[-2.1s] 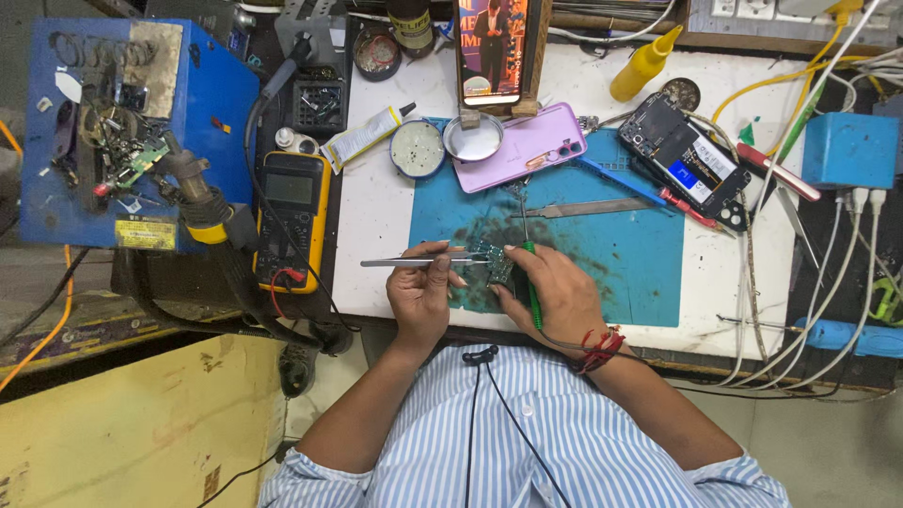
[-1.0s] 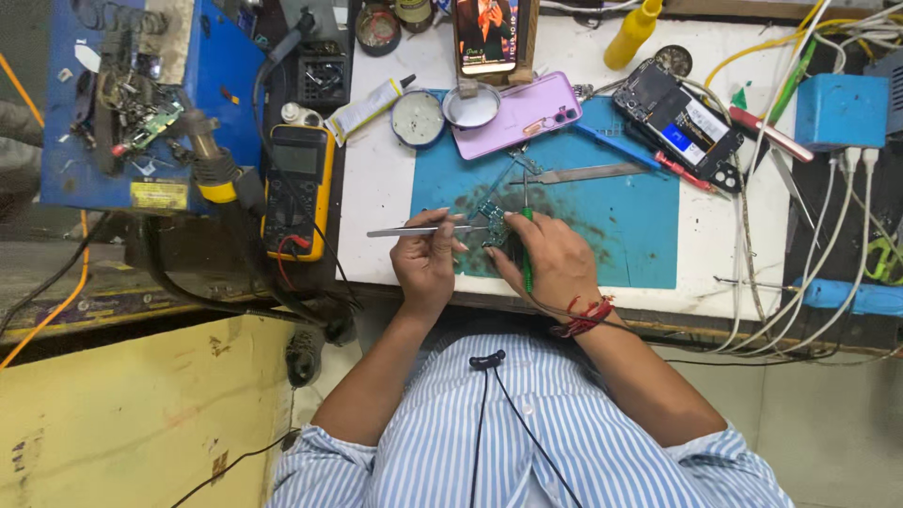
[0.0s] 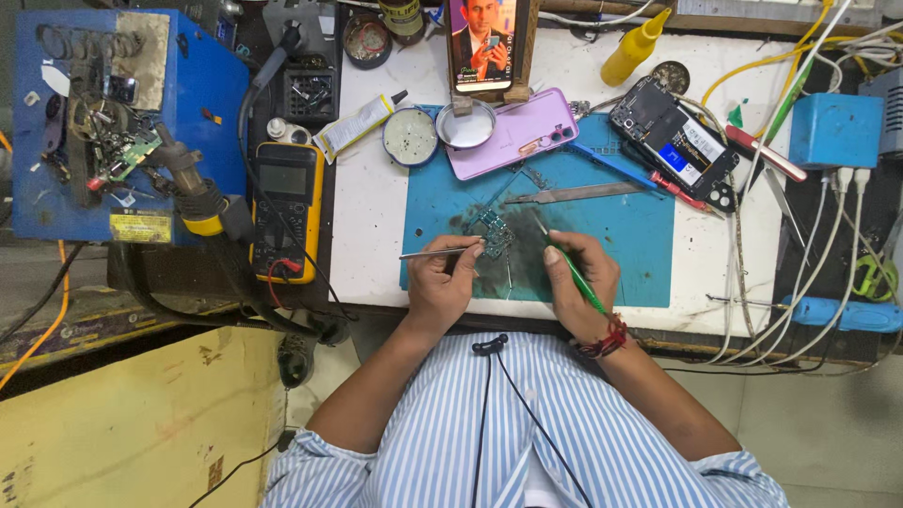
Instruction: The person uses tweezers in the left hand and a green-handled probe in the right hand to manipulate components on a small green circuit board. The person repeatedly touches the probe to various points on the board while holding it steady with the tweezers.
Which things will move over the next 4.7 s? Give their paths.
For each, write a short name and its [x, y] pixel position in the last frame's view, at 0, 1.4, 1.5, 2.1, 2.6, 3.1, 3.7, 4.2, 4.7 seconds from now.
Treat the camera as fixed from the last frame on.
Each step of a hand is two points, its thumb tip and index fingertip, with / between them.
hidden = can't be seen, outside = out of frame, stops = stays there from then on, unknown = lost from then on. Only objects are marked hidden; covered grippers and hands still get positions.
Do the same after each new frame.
right hand: [551, 249]/[554, 234] [543, 258]/[554, 257] stops

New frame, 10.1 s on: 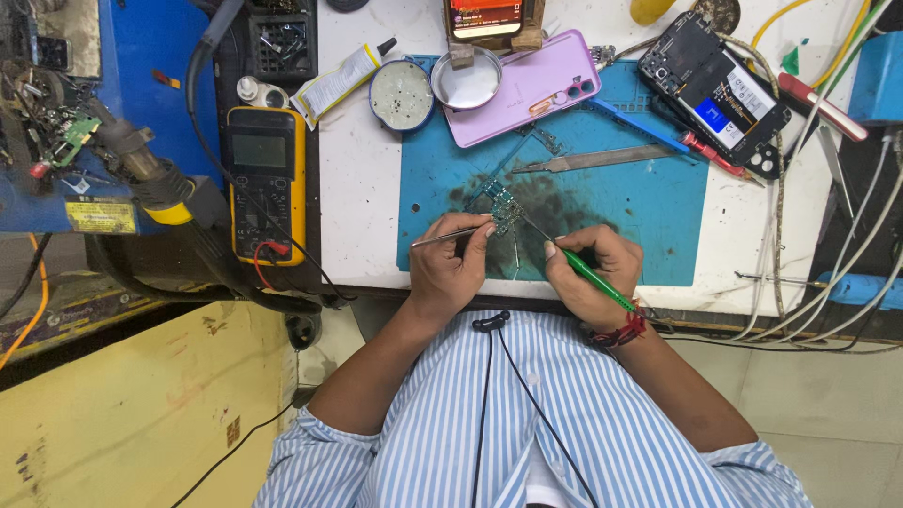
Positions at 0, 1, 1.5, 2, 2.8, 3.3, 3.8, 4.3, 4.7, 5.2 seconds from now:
green-handled soldering probe: [580, 265] [579, 265] [578, 265] [578, 264] [579, 263] [578, 264] [578, 265] [578, 263] [590, 257] [561, 217]
right hand: [552, 244]/[562, 244] [551, 243]/[563, 244] [550, 244]/[561, 244] [551, 242]/[564, 241] [552, 242]/[563, 242] [550, 243]/[561, 242] [550, 244]/[560, 243] [549, 242]/[560, 242] [563, 235]/[567, 222] [545, 202]/[541, 172]

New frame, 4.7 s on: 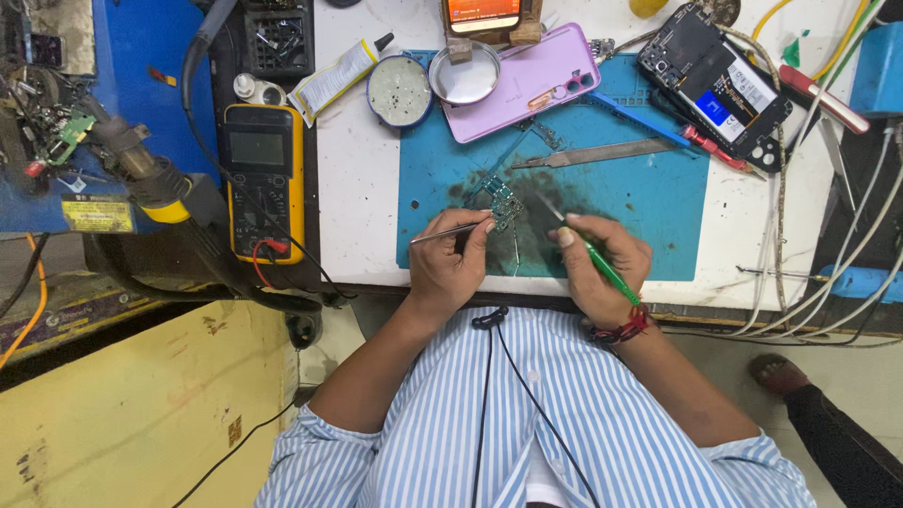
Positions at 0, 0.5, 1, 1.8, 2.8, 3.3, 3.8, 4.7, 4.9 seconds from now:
metal tweezers: [450, 231] [451, 231] [451, 233] [498, 227] [491, 228] [486, 228] [470, 230] [416, 233] [421, 231]
green-handled soldering probe: [593, 254] [563, 214] [572, 221] [660, 248] [641, 256] [656, 246] [652, 252] [523, 223] [531, 221]
small green circuit board: [502, 200] [502, 206] [503, 206] [509, 193] [509, 193] [509, 193] [509, 193] [484, 211] [488, 202]
flat metal file: [593, 155] [604, 161] [606, 178] [610, 173] [603, 172] [608, 173] [595, 178] [610, 178] [610, 178]
left hand: [491, 222]/[486, 216] [490, 224]/[483, 216] [489, 224]/[482, 218] [533, 219]/[530, 207] [530, 218]/[526, 206] [533, 218]/[527, 202] [515, 222]/[509, 206] [457, 221]/[450, 207] [461, 218]/[455, 206]
right hand: [566, 232]/[569, 219] [547, 198]/[542, 169] [558, 216]/[553, 190] [643, 224]/[659, 222] [621, 226]/[637, 222] [643, 222]/[657, 216] [636, 220]/[651, 217] [495, 239]/[505, 192] [499, 233]/[510, 185]

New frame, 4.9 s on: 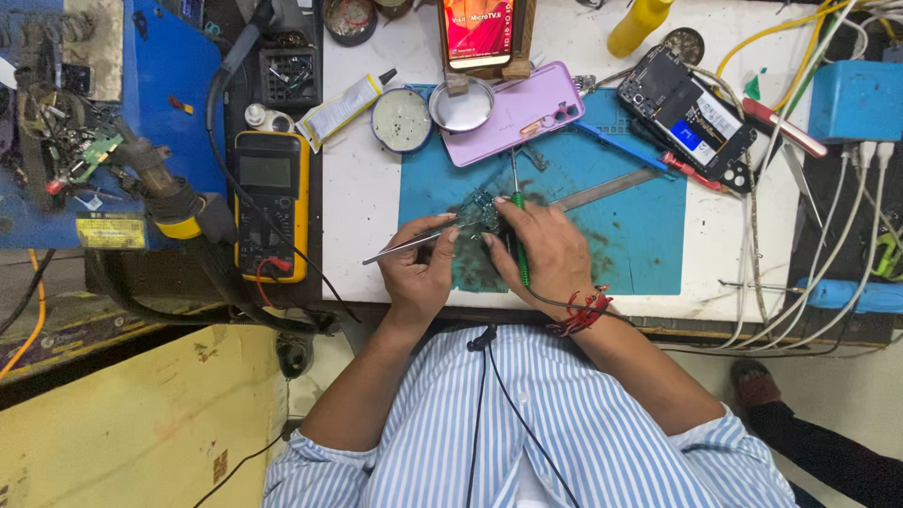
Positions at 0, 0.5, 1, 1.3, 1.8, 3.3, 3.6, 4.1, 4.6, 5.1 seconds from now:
metal tweezers: [416, 243] [408, 233] [438, 237] [444, 237] [443, 237] [420, 239] [403, 243] stops
green-handled soldering probe: [519, 231] [517, 229] [566, 260] [565, 264] [563, 264] [531, 237] [525, 242] [579, 262] [638, 290] [614, 280]
flat metal file: [598, 192] [598, 192] [598, 192] [598, 192] [598, 192] [598, 192] [598, 192] [629, 201] [649, 222] [669, 235]
left hand: [454, 230]/[448, 219] [448, 223]/[443, 212] [476, 228]/[473, 218] [480, 228]/[476, 219] [478, 227]/[474, 219] [460, 226]/[455, 219] [436, 231]/[430, 221] stops
right hand: [489, 244]/[499, 198] [484, 241]/[500, 199] [546, 246]/[554, 236] [540, 247]/[552, 244] [537, 246]/[549, 248] [512, 235]/[512, 199] [508, 233]/[506, 204] [546, 255]/[558, 226] [622, 284]/[617, 258] [595, 262]/[589, 252]

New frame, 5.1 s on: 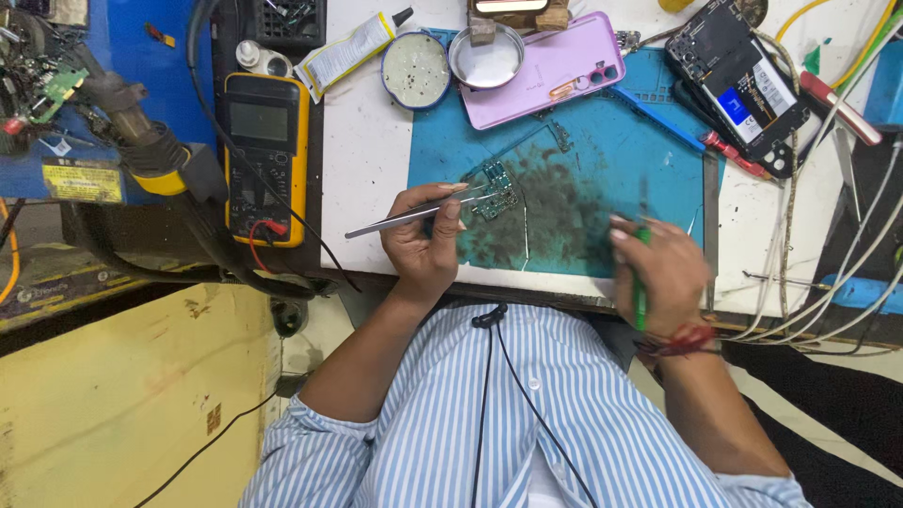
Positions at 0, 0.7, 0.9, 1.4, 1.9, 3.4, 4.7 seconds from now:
metal tweezers: [415, 216] [402, 210] [400, 211] [424, 209] [440, 211] [449, 201] [446, 202]
green-handled soldering probe: [641, 268] [523, 196] [511, 193] [548, 181] [583, 202] [600, 246] [578, 246]
small green circuit board: [494, 190] [489, 191] [484, 195] [510, 178] stops
left hand: [454, 204]/[447, 192] [431, 199]/[424, 185] [428, 200]/[418, 185] [463, 202]/[453, 188] [490, 206]/[483, 190] [496, 195]/[491, 188] [491, 192]/[486, 187]
right hand: [620, 247]/[617, 235] [504, 223]/[499, 171] [492, 222]/[487, 167] [507, 203]/[532, 147] [538, 217]/[567, 168] [571, 223]/[585, 218] [549, 224]/[558, 222]

